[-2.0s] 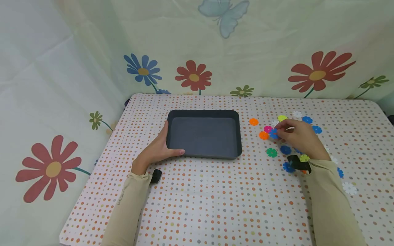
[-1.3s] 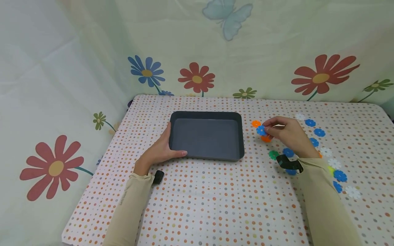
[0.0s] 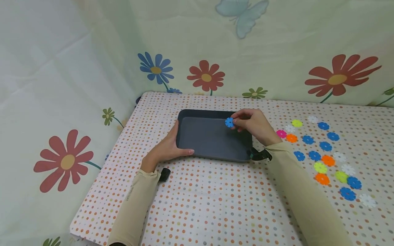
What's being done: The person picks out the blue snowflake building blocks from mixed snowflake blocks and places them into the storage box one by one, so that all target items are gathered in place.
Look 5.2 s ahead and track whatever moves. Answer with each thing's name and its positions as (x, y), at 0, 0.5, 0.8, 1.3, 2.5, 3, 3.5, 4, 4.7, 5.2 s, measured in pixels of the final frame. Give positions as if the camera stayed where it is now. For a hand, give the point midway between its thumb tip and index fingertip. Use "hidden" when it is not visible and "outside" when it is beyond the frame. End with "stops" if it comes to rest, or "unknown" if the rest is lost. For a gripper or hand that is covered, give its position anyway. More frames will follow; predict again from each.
blue snowflake block: (230, 122) (215, 121) (208, 122) (197, 121) (187, 122) stops
right hand: (239, 120) (226, 119) (219, 120) (209, 119) (198, 119) (200, 120) (200, 120) (199, 118) (212, 113) (235, 116)

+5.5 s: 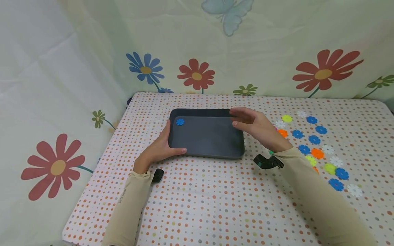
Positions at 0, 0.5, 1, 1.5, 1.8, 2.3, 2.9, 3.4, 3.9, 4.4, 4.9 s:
blue snowflake block: (289, 150) (289, 150) (289, 150) (289, 150) (289, 150) (289, 150) (289, 149) (288, 149) (284, 143) (275, 137) (260, 130)
right hand: (240, 117) (260, 124) (283, 128) (295, 135) (298, 141) (297, 150) (297, 150) (298, 148) (294, 141) (286, 133) (270, 127)

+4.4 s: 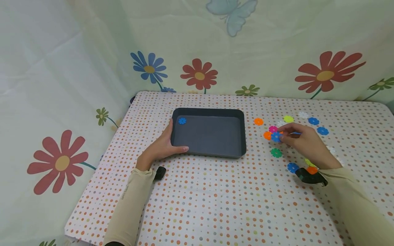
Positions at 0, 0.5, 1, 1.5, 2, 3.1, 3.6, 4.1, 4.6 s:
blue snowflake block: (276, 137) (262, 130) (250, 131) (237, 131) (224, 131) (193, 128) (185, 127) (182, 125) (180, 128)
right hand: (287, 133) (272, 127) (260, 128) (248, 128) (234, 128) (203, 126) (195, 125) stops

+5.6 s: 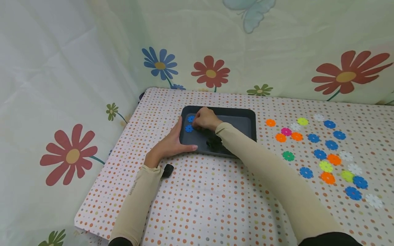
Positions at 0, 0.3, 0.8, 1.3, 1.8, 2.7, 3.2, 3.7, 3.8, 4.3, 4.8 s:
blue snowflake block: (306, 173) (306, 173) (306, 173) (306, 173) (306, 173) (306, 173) (306, 173) (308, 172) (308, 171) (305, 171) (294, 163)
right hand: (203, 126) (204, 121) (209, 121) (227, 123) (249, 128) (297, 148) (314, 166) (317, 173) (317, 174) (315, 171) (304, 160)

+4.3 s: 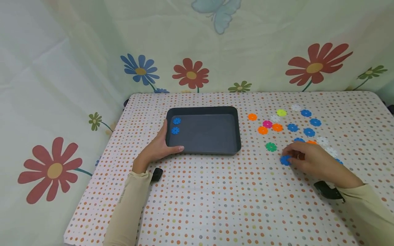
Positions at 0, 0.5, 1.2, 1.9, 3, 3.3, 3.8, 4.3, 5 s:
blue snowflake block: (286, 160) (275, 153) (254, 140) (234, 133) (191, 122) (184, 125) (177, 132) (173, 138) (173, 142)
right hand: (294, 158) (284, 150) (264, 136) (244, 129) (203, 119) (195, 122) (188, 129) (185, 134) (185, 136)

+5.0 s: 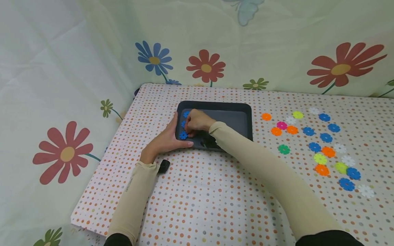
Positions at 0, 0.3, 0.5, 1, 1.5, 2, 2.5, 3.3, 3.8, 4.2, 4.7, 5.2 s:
right hand: (195, 132) (195, 131) (195, 128) (201, 121) (220, 113) (245, 108) (273, 106) (308, 111) (319, 124) (320, 132) (322, 130) (319, 126)

